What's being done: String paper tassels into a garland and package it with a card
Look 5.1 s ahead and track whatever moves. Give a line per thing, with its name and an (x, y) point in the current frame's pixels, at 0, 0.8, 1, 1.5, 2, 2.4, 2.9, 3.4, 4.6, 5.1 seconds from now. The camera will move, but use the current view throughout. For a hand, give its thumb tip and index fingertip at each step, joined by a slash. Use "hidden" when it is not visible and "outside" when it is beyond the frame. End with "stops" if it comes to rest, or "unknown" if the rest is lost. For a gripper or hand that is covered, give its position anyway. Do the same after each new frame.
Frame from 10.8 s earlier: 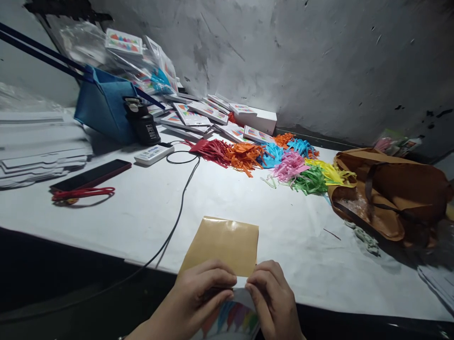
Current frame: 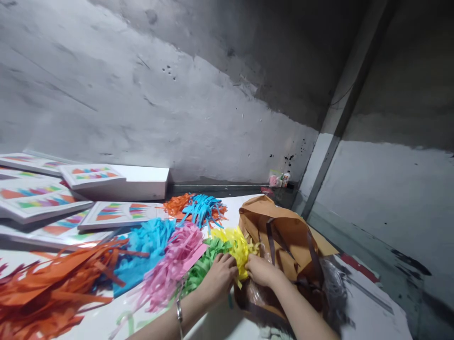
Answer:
yellow fringed tissue paper sheet: hidden hidden hidden hidden hidden hidden (231, 292) outside hidden hidden
left hand: (237, 277)/(236, 279) (243, 270)/(244, 270) (239, 269)/(239, 270) (241, 283)/(240, 288) (241, 282)/(237, 288) (236, 278)/(239, 281) (218, 335)/(224, 334) outside unknown
right hand: (242, 272)/(244, 267) (249, 272)/(243, 278) (257, 269)/(247, 265) (247, 272)/(244, 274) (243, 278)/(244, 275) (237, 268)/(240, 261) (243, 243)/(245, 238) outside/(164, 286) unknown

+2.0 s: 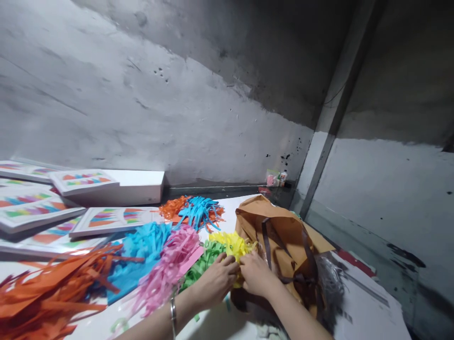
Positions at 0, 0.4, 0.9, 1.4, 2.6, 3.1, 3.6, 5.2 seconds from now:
yellow fringed tissue paper sheet: hidden hidden (225, 293) outside hidden hidden hidden hidden
left hand: (238, 282)/(234, 289) (233, 279)/(236, 282) (212, 337)/(218, 335) outside unknown
right hand: (241, 279)/(241, 276) (234, 269)/(237, 262) (240, 244)/(242, 238) outside/(155, 291) unknown

